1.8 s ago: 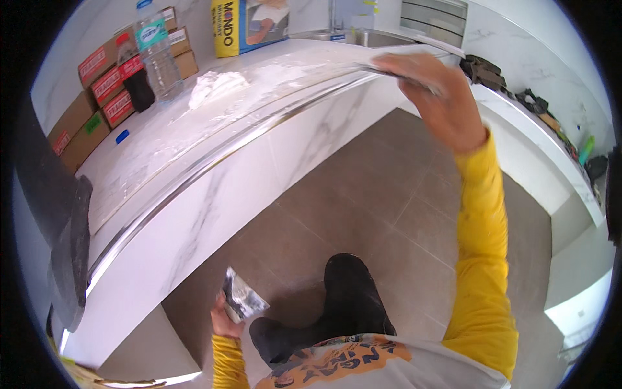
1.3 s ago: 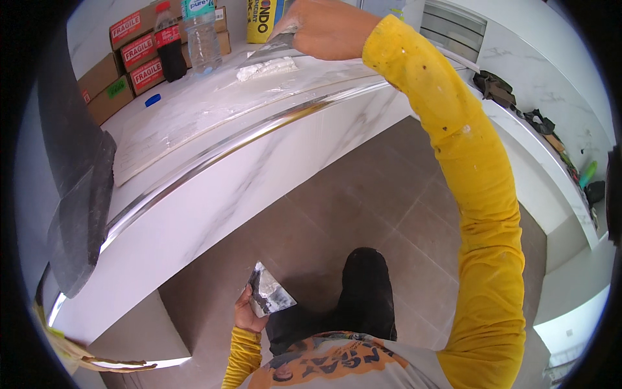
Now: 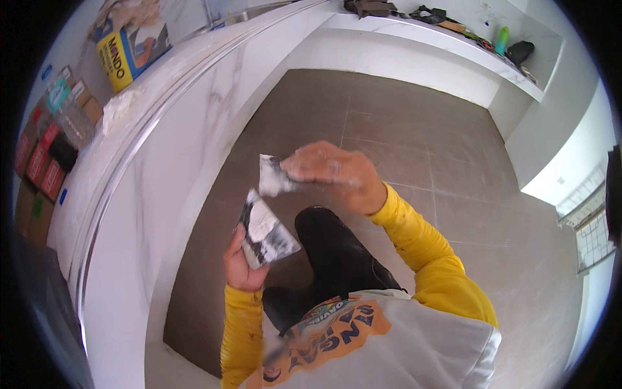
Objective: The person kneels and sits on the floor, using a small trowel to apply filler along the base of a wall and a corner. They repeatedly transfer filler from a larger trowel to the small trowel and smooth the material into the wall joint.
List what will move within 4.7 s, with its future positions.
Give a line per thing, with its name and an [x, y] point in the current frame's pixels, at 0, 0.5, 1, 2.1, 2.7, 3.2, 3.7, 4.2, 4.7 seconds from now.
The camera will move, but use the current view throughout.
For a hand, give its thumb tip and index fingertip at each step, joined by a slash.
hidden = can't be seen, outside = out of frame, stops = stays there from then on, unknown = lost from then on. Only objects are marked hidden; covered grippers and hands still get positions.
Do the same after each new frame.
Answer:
metal putty scraper: [265, 233] [255, 246] [256, 248] [228, 298] [256, 244] [257, 258] [299, 166] [315, 131] [316, 130]
metal putty scraper: [282, 175] [272, 211] [353, 213] [391, 167] [416, 192] [413, 197] [421, 204] [436, 212] [397, 169]
left hand: [238, 228]/[252, 213] [232, 233]/[246, 221] [232, 238]/[244, 229] [209, 296]/[215, 288] [232, 225]/[248, 220] [232, 236]/[248, 233] [288, 153]/[296, 156] [311, 138]/[305, 127] [308, 128]/[311, 131]
right hand: [316, 181]/[288, 171] [296, 226]/[268, 234] [360, 221]/[351, 208] [386, 176]/[391, 171] [420, 204]/[426, 189] [419, 208]/[425, 193] [425, 214]/[431, 199] [433, 215]/[442, 208] [413, 199]/[421, 192]

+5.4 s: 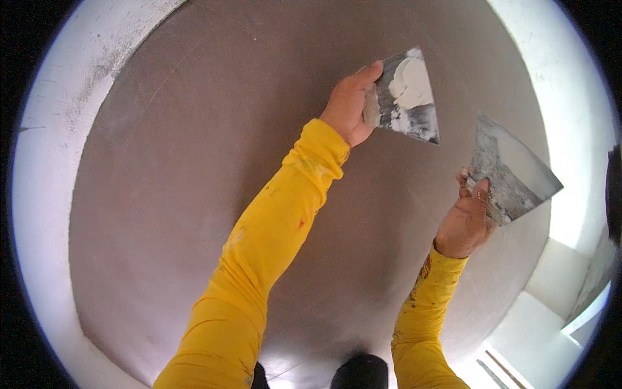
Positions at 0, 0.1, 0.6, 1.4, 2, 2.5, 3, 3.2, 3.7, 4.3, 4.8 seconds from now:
metal putty scraper: [405, 97] [402, 102] [407, 116] [408, 108] [380, 70] [378, 67] [377, 66] [378, 67] [374, 69] [363, 77] [332, 53]
metal putty scraper: [508, 172] [511, 151] [474, 110] [461, 100] outside outside outside outside outside [402, 39] outside
left hand: [382, 71]/[398, 77] [381, 72]/[394, 76] [401, 83]/[400, 87] [406, 83]/[411, 81] [354, 53]/[365, 54] [349, 54]/[365, 54] [345, 54]/[364, 55] [345, 57]/[363, 55] [350, 57]/[360, 57] [344, 51]/[356, 53] [306, 47]/[318, 42]
right hand: [485, 204]/[493, 184] [500, 180]/[507, 164] [509, 125]/[487, 109] [492, 114]/[469, 104] outside outside outside outside outside [431, 47]/[412, 51] outside

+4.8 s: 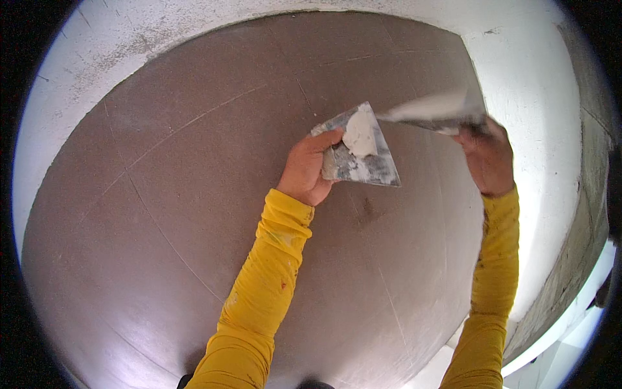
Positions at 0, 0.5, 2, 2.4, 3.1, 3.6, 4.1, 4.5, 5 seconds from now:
metal putty scraper: [357, 148] [364, 155] [358, 138] [354, 131] [354, 134] [353, 134] [365, 163] [338, 168] [330, 134]
metal putty scraper: [439, 112] [326, 28] [332, 24] [323, 15] [305, 24] [350, 14] [434, 148] [398, 154] [415, 170]
left hand: [336, 130]/[347, 128] [341, 137]/[356, 137] [330, 128]/[350, 126] [324, 125]/[344, 122] [334, 128]/[350, 121] [333, 129]/[348, 120] [341, 136]/[354, 137] [332, 134]/[340, 142] [305, 117]/[321, 116]
right hand: [461, 129]/[449, 116] [359, 25]/[349, 22] [365, 22]/[353, 20] [364, 6]/[357, 7] [339, 17]/[327, 13] [337, 20]/[343, 11] [466, 163]/[452, 150] [436, 171]/[408, 164] [447, 174]/[425, 167]

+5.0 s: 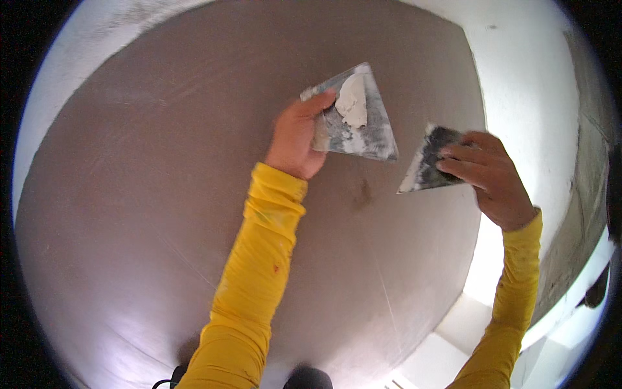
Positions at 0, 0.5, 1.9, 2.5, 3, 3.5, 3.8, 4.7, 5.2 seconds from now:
metal putty scraper: [354, 117] [334, 117] [332, 99] [337, 97] [337, 94] [341, 97] [355, 145] [367, 158] [334, 133]
metal putty scraper: [437, 160] [267, 19] outside outside outside [409, 15] [431, 133] [424, 170] [283, 50]
left hand: [329, 98]/[345, 98] [320, 95]/[337, 87] [315, 92]/[334, 86] [316, 92]/[333, 84] [314, 90]/[332, 82] [309, 87]/[326, 82] [332, 109]/[348, 113] [364, 119]/[372, 123] [328, 98]/[342, 91]
right hand: [468, 167]/[448, 159] [302, 22]/[290, 16] [309, 6]/[306, 1] outside [351, 2]/outside [416, 36]/[413, 30] [469, 157]/[461, 140] [448, 199]/[430, 190] [330, 103]/[338, 74]

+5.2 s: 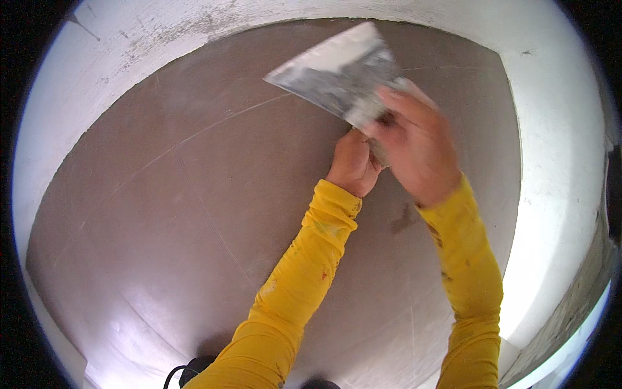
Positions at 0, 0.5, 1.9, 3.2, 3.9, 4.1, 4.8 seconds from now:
metal putty scraper: [377, 151] [411, 119] [416, 192] [414, 142] [424, 139] [430, 145] [419, 203]
metal putty scraper: [340, 78] [291, 36] [465, 206] [244, 59] [221, 26] [294, 55] [468, 216]
left hand: [373, 120]/[386, 115] [371, 121]/[385, 113] [419, 160]/[418, 164] [386, 117]/[401, 136] [383, 134]/[386, 142] [386, 129]/[399, 124] [431, 170]/[432, 178]
right hand: [377, 124]/[384, 101] [305, 53]/[305, 45] [473, 232]/[458, 222] [260, 58]/[250, 57] [220, 31]/[220, 16] [358, 81]/[346, 67] [482, 245]/[465, 234]

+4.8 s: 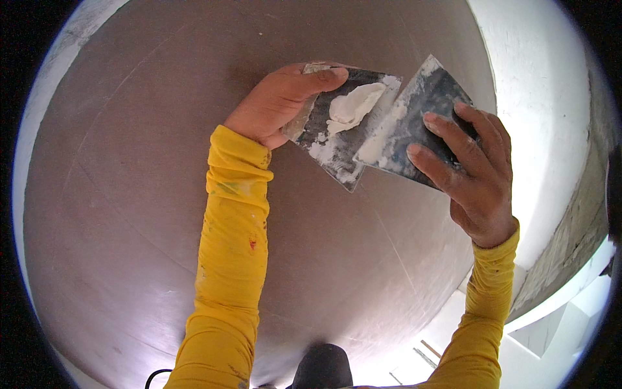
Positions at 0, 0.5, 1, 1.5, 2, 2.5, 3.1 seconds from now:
metal putty scraper: [340, 119] [346, 120] [327, 54] [335, 54] [333, 55] [330, 61] [324, 54]
metal putty scraper: [418, 124] [415, 135] [125, 64] [85, 72] [59, 62] [77, 87] [63, 67]
left hand: [340, 72]/[354, 84] [346, 81]/[358, 87] [280, 45]/[309, 38] [289, 42]/[315, 38] [285, 40]/[317, 37] [279, 42]/[318, 37] [274, 38]/[314, 29]
right hand: [449, 162]/[417, 149] [440, 164]/[413, 151] [156, 89]/[156, 63] [87, 73]/[97, 67] [45, 104]/[51, 84] [72, 98]/[76, 89] unknown

